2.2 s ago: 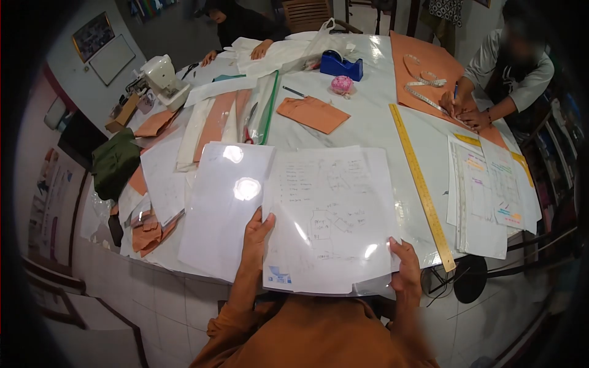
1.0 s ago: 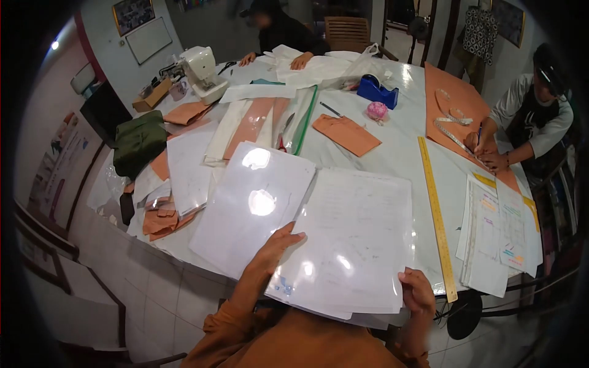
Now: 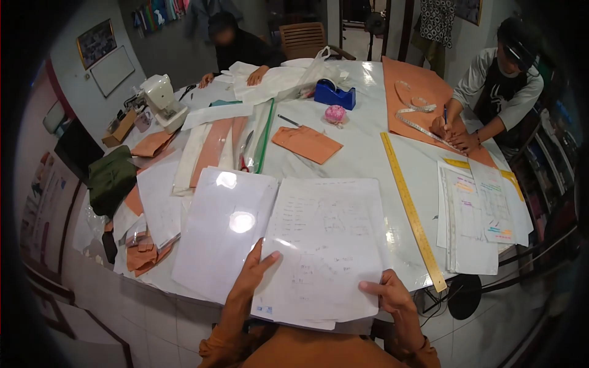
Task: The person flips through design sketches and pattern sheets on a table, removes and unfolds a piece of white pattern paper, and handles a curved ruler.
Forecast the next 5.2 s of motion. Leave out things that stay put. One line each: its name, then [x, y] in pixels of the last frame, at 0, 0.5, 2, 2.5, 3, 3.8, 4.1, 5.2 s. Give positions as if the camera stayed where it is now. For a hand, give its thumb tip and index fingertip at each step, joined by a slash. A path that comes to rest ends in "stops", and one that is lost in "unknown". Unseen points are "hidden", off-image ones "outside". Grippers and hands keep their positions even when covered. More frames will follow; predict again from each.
open binder of design sketches: [276, 247] [275, 244] [273, 243] [273, 244] [278, 244] [274, 241] [274, 241] [244, 232]
stack of pattern sheets in plastic sleeves: [162, 198] [162, 198] [162, 198] [162, 198] [162, 198] [163, 200] [157, 199] [302, 225]
left hand: [279, 254]/[275, 235] [277, 252]/[277, 237] outside outside outside [159, 227]/[153, 229] [141, 220]/[137, 213] [258, 295]/[253, 254]
right hand: [361, 285]/[356, 280] [372, 267]/[362, 265] [379, 257]/[368, 256] [379, 258]/[369, 257] [386, 259]/[377, 254] [375, 264]/[377, 259] [375, 264]/[375, 259] [372, 268]/[358, 253]

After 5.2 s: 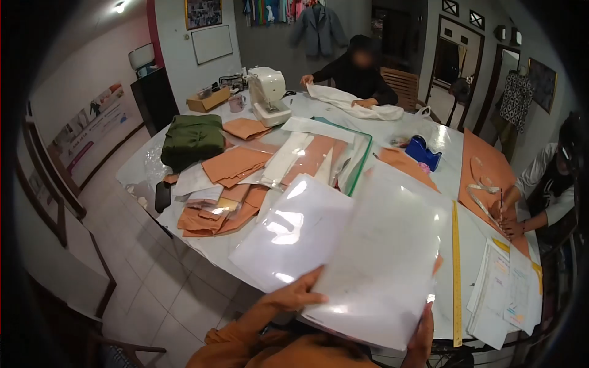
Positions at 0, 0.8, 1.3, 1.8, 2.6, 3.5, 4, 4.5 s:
stack of pattern sheets in plastic sleeves: [382, 253] [385, 279] stops
left hand: [328, 299]/[334, 263] [306, 256]/[307, 242] [282, 243]/[265, 221] [282, 244]/[271, 225] [279, 241]/[268, 225] stops
right hand: [428, 302]/[415, 289] [412, 313]/[420, 300] [413, 312]/[417, 299] [450, 310]/[481, 299] unknown

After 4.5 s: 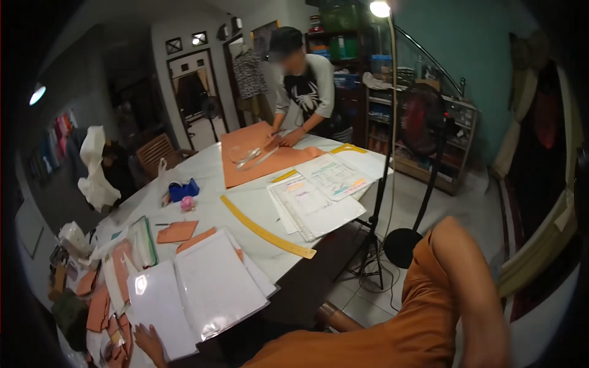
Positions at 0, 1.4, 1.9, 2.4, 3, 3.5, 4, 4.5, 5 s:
clear packet of peach and white fabric: [120, 271] [120, 271] [120, 271] [120, 271] [120, 275] [110, 286] [88, 312] [116, 301] [195, 288]
left hand: [151, 328]/[140, 325] [88, 365]/[68, 330] unknown

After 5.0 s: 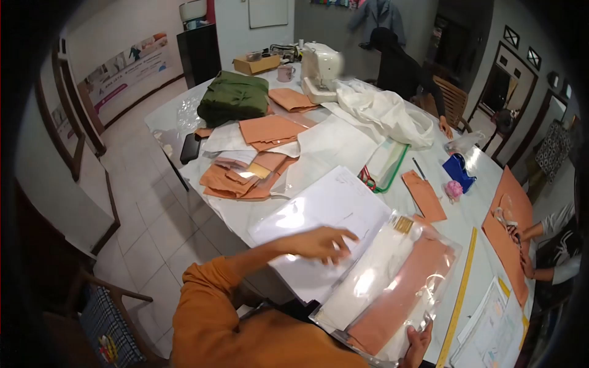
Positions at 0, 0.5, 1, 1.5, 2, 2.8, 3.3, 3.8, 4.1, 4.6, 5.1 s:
clear packet of peach and white fabric: [391, 287] [395, 290] [396, 287] [369, 324] stops
white pattern paper sheet: [329, 152] [332, 149] [321, 129] [395, 237] [406, 261] [397, 261] stops
large white pattern paper: [230, 140] [230, 140] [230, 140] [230, 140] [230, 140] [230, 140] [298, 141] [287, 139] [312, 125] [439, 227] [419, 286]
left hand: [344, 259]/[351, 249] [295, 168]/[288, 161] [296, 93]/[298, 93] [381, 300]/[378, 299] [382, 321]/[387, 321] [304, 183]/[302, 177] [286, 159]/[284, 145] [299, 127]/[298, 129] [296, 94]/[294, 94] [409, 290]/[428, 281] [381, 322]/[394, 308]
right hand: [408, 329]/[422, 315] [407, 330]/[417, 316] [406, 330]/[417, 316] [436, 324]/[458, 311] [436, 342]/[448, 332] [473, 345]/[499, 342] [439, 335]/[471, 322] [434, 337]/[463, 323] [431, 333]/[452, 319] [427, 355]/[449, 322] [458, 354]/[466, 343]

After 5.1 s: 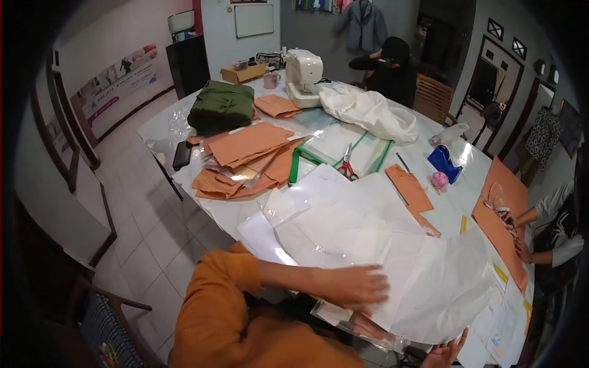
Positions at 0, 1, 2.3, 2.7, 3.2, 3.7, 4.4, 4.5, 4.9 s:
large white pattern paper: [405, 271] [405, 288] [472, 286] [523, 256] [472, 188] [423, 226] [449, 249] [474, 232] [420, 239]
left hand: [370, 309]/[381, 294] [294, 254]/[310, 241] [440, 304]/[454, 294] [520, 298]/[517, 288] [428, 128]/[437, 128] [328, 197]/[326, 188] [260, 107]/[290, 94] [287, 70]/[320, 56] [397, 147]/[387, 132]
right hand: [456, 341]/[464, 329] [468, 356]/[480, 347] [413, 357]/[469, 332] [400, 328]/[419, 320] [523, 315]/[541, 310] [444, 332]/[445, 309] [499, 330]/[505, 311] [505, 330]/[507, 317] [473, 304]/[478, 297]

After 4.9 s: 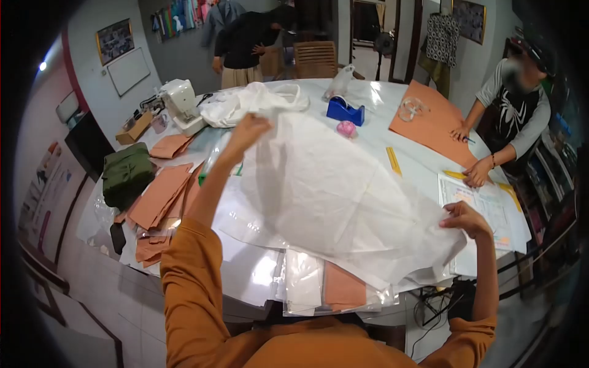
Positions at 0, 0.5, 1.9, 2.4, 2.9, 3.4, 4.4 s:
white pattern paper sheet: [241, 216] hidden hidden hidden hidden hidden [293, 168]
large white pattern paper: [341, 198] [345, 223] [299, 218] [421, 227] [384, 238] [342, 236] [320, 235]
left hand: [272, 127]/[261, 118] [257, 195]/[243, 172] [242, 180]/[252, 160] [467, 251]/[464, 216] [336, 241]/[331, 233] [318, 234]/[318, 224] [310, 267]/[331, 247]
right hand: [440, 223]/[442, 212] [457, 232]/[456, 226] [325, 285]/[344, 244] [358, 282]/[363, 268] [389, 270]/[373, 261] [378, 297]/[367, 282] [413, 265]/[382, 251]

